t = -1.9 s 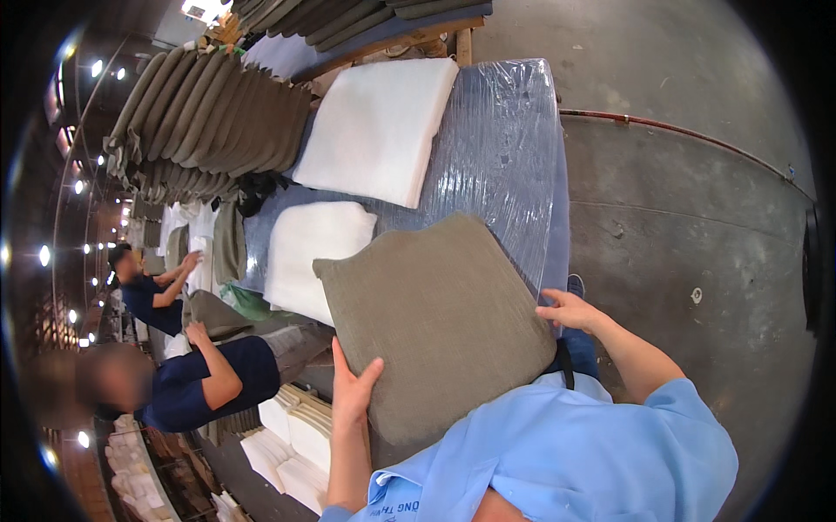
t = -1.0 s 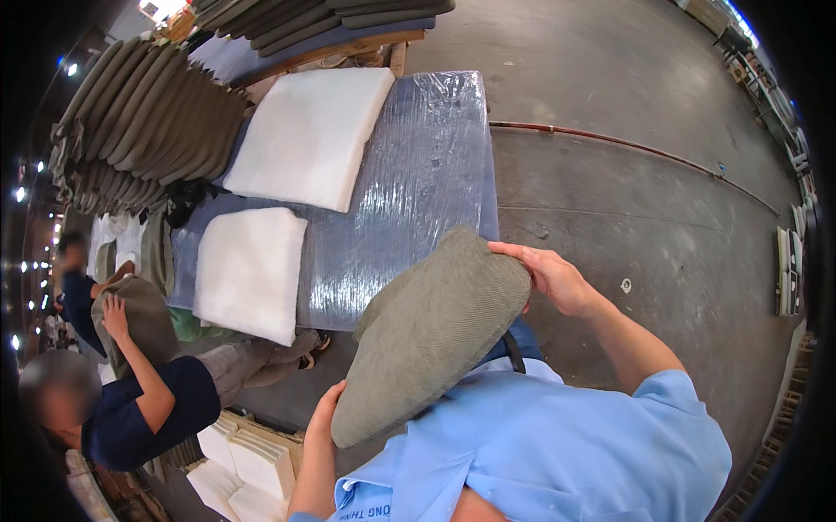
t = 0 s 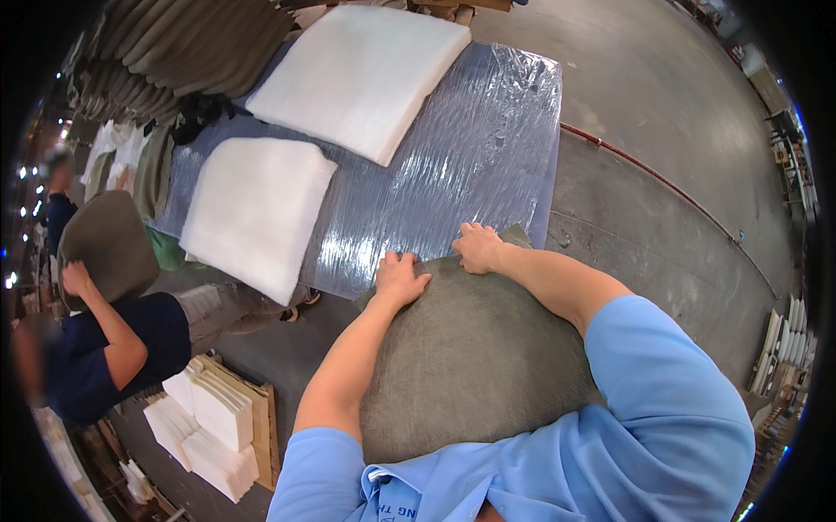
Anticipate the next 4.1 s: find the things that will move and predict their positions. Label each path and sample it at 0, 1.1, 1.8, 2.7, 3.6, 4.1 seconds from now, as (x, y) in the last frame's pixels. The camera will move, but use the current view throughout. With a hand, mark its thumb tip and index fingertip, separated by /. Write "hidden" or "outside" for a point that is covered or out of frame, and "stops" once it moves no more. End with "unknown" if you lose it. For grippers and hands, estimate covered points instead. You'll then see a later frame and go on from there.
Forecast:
olive-green fabric seat cushion: (470, 359) (479, 343) (470, 347) (468, 318) (443, 324) (433, 292)
left hand: (426, 275)/(412, 260) (420, 241)/(411, 245) (406, 254)/(393, 268) (305, 341)/(334, 337) (309, 358)/(330, 338) (276, 315)/(303, 290)
right hand: (463, 261)/(458, 247) (446, 239)/(459, 238) (467, 236)/(483, 240) (585, 236)/(542, 262) (653, 222)/(597, 232) (580, 173)/(555, 193)

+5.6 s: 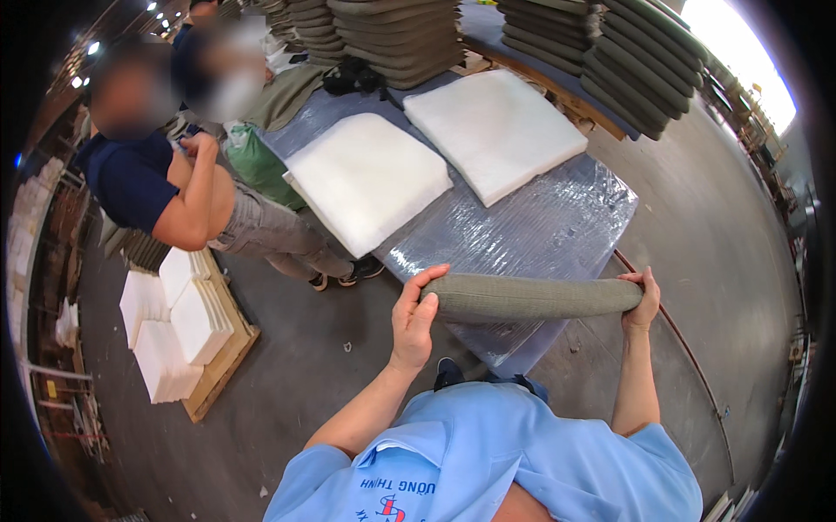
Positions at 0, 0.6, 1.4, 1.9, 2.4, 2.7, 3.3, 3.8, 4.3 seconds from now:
olive-green fabric seat cushion: (536, 298) (530, 241) (544, 262) (533, 258) (516, 254) (525, 253) (517, 253) (508, 256) (516, 256)
left hand: (431, 297)/(444, 269) (533, 236)/(486, 203) (529, 233)/(526, 215) (539, 236)/(514, 210) (513, 166)/(511, 163) (532, 165)/(514, 164) (517, 132)/(523, 141) (522, 117)/(524, 135) (526, 141)/(519, 142)
right hand: (650, 265)/(630, 277) (555, 289)/(548, 270) (590, 234)/(562, 217) (560, 236)/(553, 212) (567, 175)/(546, 165) (556, 187)/(547, 173) (552, 152)/(529, 147) (544, 140)/(513, 145) (552, 181)/(535, 181)

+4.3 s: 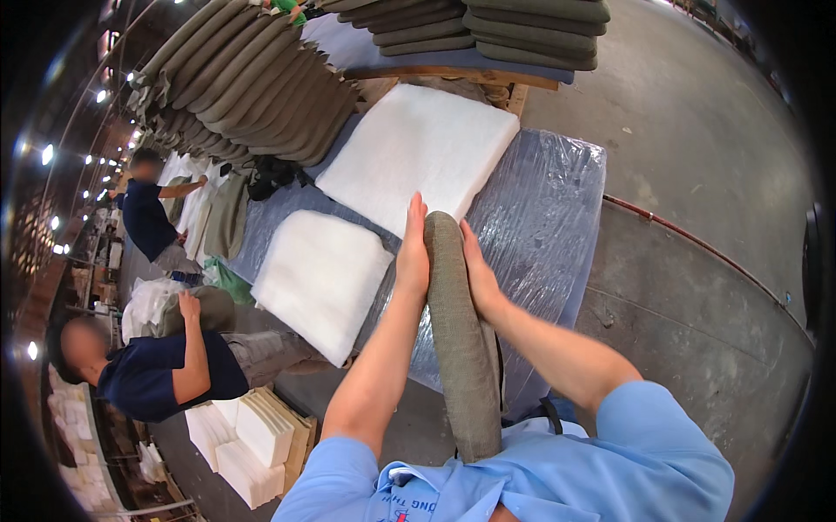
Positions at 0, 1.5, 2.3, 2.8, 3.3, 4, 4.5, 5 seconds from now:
olive-green fabric seat cushion: (461, 337) (467, 333) (511, 321) (411, 345) (455, 359) (517, 405) (512, 409) (519, 394)
left hand: (413, 207)/(418, 195) (442, 380)/(460, 356) (475, 374)/(472, 349) (377, 374)/(403, 345) (464, 430)/(430, 372) (394, 459)/(414, 420) (445, 459)/(446, 439) (456, 403)/(445, 406)
right hand: (470, 231)/(461, 223) (500, 354)/(486, 335) (513, 370)/(496, 363) (474, 297)/(478, 276) (439, 201)/(439, 223) (676, 281)/(657, 301) (610, 363)/(616, 328) (560, 338)/(581, 331)

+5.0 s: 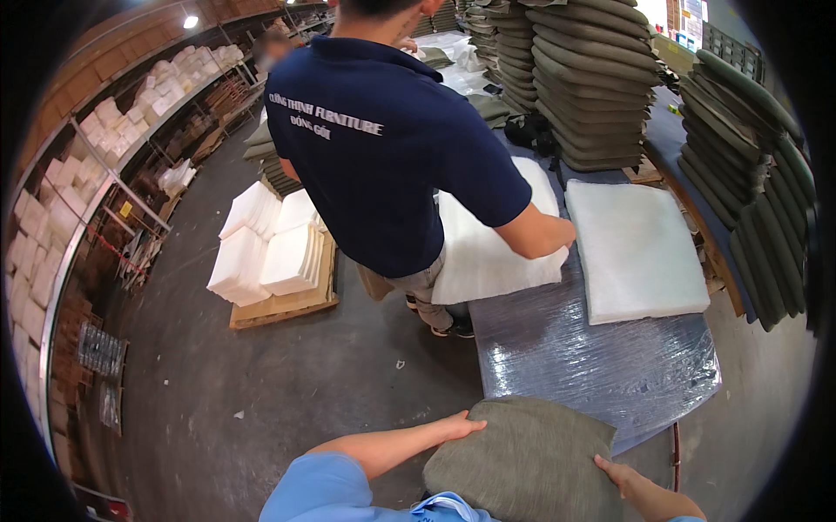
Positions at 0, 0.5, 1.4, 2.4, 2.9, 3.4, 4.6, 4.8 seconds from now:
olive-green fabric seat cushion: (525, 463) (523, 477) (534, 476) (642, 445) (647, 444) (627, 438) (604, 434) (607, 437)
left hand: (491, 421)/(468, 414) (499, 407)/(480, 419) (445, 431)/(463, 427) outside outside (639, 467)/(670, 402) (705, 330)/(695, 352) (703, 331)/(693, 350)
right hand: (592, 458)/(597, 470) (596, 450)/(599, 462) (607, 463)/(604, 466) (674, 424)/(668, 405) (732, 332)/(712, 325) (730, 321)/(706, 341) (712, 301)/(706, 328) (714, 298)/(708, 325)

